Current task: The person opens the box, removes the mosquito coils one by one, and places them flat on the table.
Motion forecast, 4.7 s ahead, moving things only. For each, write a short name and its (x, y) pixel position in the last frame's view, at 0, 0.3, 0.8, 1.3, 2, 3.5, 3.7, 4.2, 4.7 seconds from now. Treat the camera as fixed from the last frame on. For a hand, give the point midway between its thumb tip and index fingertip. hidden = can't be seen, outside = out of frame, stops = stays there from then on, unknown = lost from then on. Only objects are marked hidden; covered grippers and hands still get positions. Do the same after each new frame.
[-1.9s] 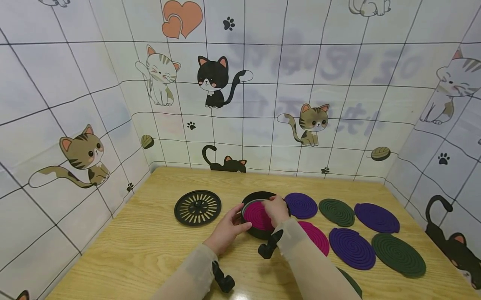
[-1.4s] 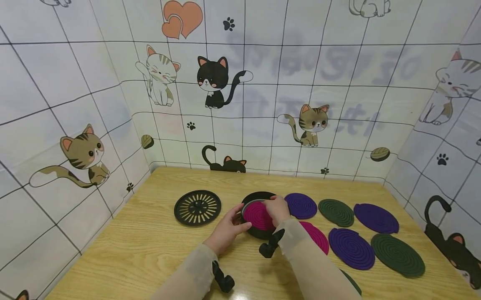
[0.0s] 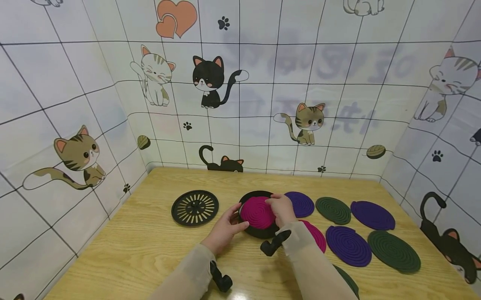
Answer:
magenta spiral mosquito coil: (258, 212) (258, 212) (258, 212) (258, 211) (258, 211) (259, 209) (260, 207) (262, 204) (263, 201)

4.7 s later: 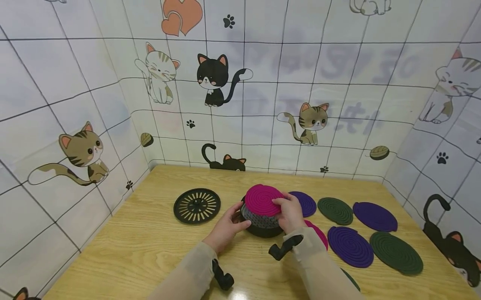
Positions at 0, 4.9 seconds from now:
magenta spiral mosquito coil: (265, 201) (389, 287)

